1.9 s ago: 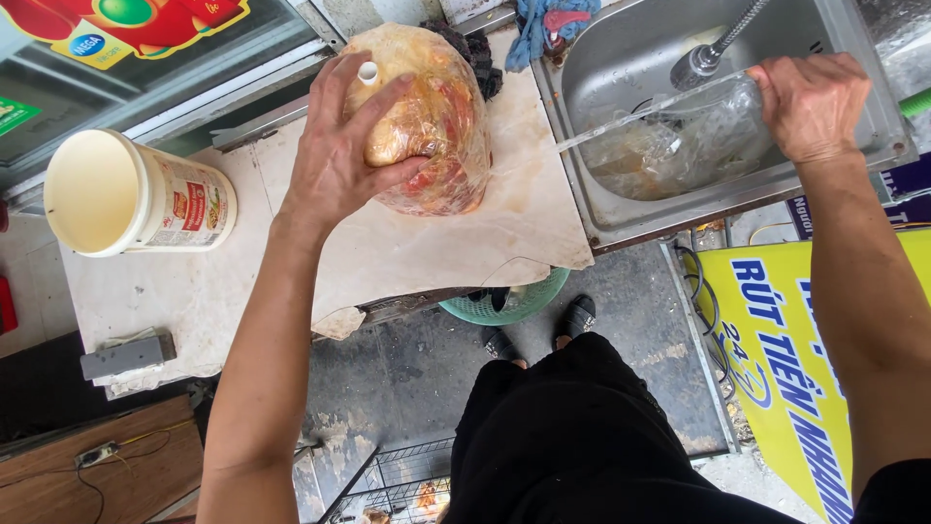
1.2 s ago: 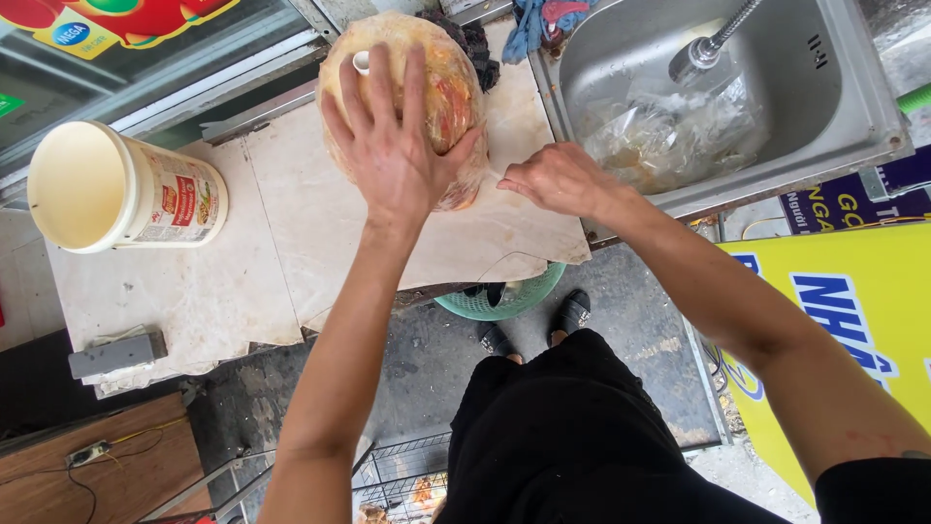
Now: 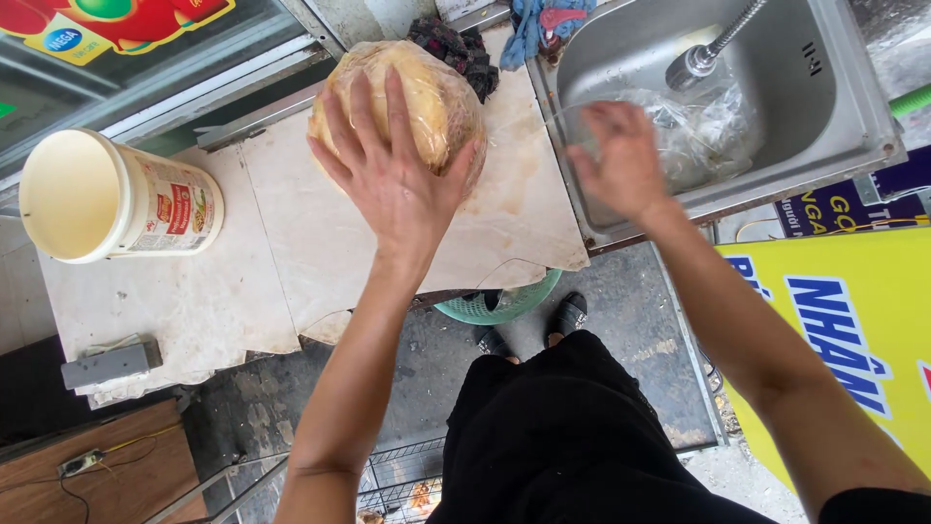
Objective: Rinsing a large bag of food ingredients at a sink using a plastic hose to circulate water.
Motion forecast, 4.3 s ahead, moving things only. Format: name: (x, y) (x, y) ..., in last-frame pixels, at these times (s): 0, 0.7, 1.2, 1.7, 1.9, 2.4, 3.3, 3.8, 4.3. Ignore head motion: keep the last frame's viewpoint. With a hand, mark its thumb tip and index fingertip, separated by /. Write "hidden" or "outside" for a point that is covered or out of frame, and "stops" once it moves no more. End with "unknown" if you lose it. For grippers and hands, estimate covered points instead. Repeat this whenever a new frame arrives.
large wrapped kebab meat stack: (403, 119) (382, 139) (400, 150) (396, 138) (397, 144) (377, 152) (356, 128) (347, 135) (360, 127)
clear plastic wrap: (691, 134) (662, 144) (655, 145) (662, 147) (657, 144) (674, 146) (660, 149) (674, 154) (705, 145)
left hand: (477, 141)/(392, 70) (357, 209)/(362, 148) (370, 149)/(322, 86) (482, 148)/(398, 81) (468, 167)/(400, 92) (324, 227)/(360, 154) (411, 159)/(341, 105) (306, 190)/(290, 133) (429, 212)/(422, 174)
right hand: (576, 154)/(589, 111) (572, 191)/(571, 191) (654, 157)/(649, 154) (503, 204)/(504, 186) (518, 194)/(527, 200) (688, 113)/(691, 112) (453, 180)/(453, 174) (463, 157)/(465, 163) (516, 105)/(523, 75)

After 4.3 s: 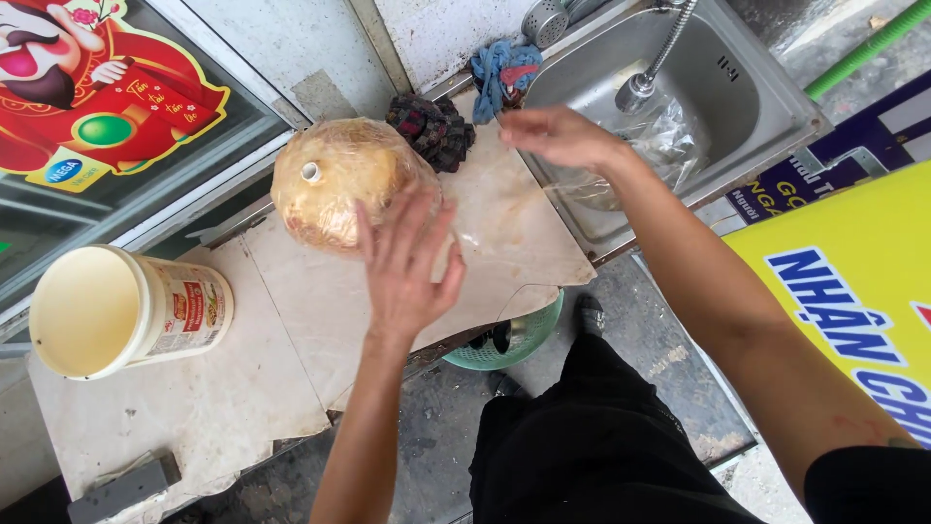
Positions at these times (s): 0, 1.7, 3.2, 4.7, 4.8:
blue cloth: (502, 73) (618, 126) (632, 128) outside outside
left hand: (454, 238)/(446, 201) (577, 116)/(610, 114) (610, 103)/(622, 106) (534, 65)/(522, 71) (522, 65)/(520, 67)
right hand: (503, 138)/(500, 116) (611, 61)/(615, 41) (677, 6)/outside outside outside

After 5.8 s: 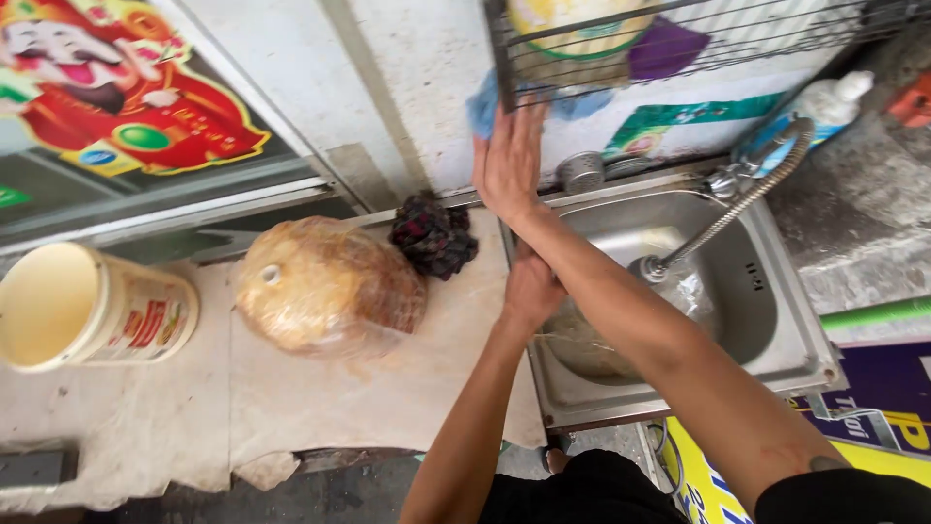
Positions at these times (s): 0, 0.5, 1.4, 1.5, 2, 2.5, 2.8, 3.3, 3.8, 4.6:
blue cloth: (516, 105) (429, 83) (441, 158) (453, 159) (564, 135) (503, 166) (515, 155) (455, 299) stops
chrome faucet handle: (723, 180) (723, 180) (723, 180) (723, 180) (723, 180) (723, 180) (723, 180) (723, 180) (721, 178) (704, 180)
left hand: (569, 270)/(566, 233) (499, 387)/(503, 340) (297, 385)/(308, 354) (296, 384)/(307, 352) (309, 375)/(317, 343) (326, 369)/(336, 339) (294, 398)/(304, 361) (470, 386)/(489, 354) (585, 282)/(593, 271) (592, 252)/(604, 253)
right hand: (482, 139)/(508, 93) (443, 78)/(423, 66) (435, 174)/(435, 131) (456, 179)/(460, 131) (551, 145)/(578, 133) (523, 158)/(541, 148) (520, 162)/(537, 156) (543, 300)/(538, 287) (703, 204)/(737, 167) (632, 253)/(618, 246)

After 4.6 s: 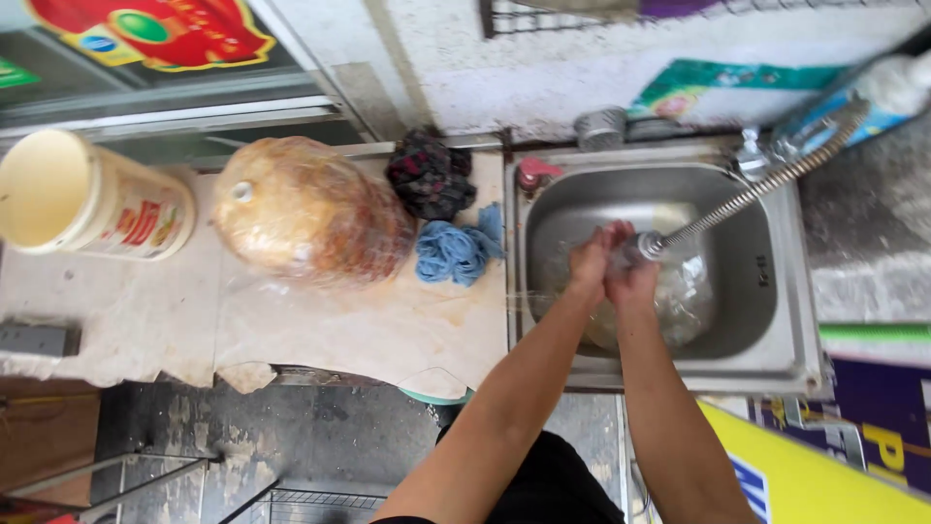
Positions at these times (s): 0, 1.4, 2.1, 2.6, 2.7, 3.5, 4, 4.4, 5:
large wrapped kebab meat stack: (311, 211) (311, 211) (311, 211) (311, 211) (311, 211) (311, 211) (311, 211) (311, 211) (284, 225)
clear plastic wrap: (672, 298) (672, 298) (672, 298) (672, 298) (672, 298) (672, 298) (672, 298) (576, 322) (421, 429)
chrome faucet handle: (749, 151) (749, 151) (749, 151) (749, 151) (749, 151) (749, 151) (730, 176) (698, 199) (698, 199)
left hand: (601, 228)/(614, 231) (154, 257)/(194, 243) (102, 110)/(178, 106) (360, 261)/(426, 237) (468, 274)/(513, 263) (630, 267)/(628, 261) (579, 269)/(574, 253) (476, 283)/(478, 244) (202, 240)/(235, 195)
right hand: (643, 236)/(630, 227) (225, 251)/(205, 238) (152, 120)/(179, 93) (542, 278)/(535, 262) (601, 298)/(593, 284) (676, 246)/(677, 236) (729, 182)/(728, 179) (572, 300)/(580, 293) (166, 349)/(196, 325)

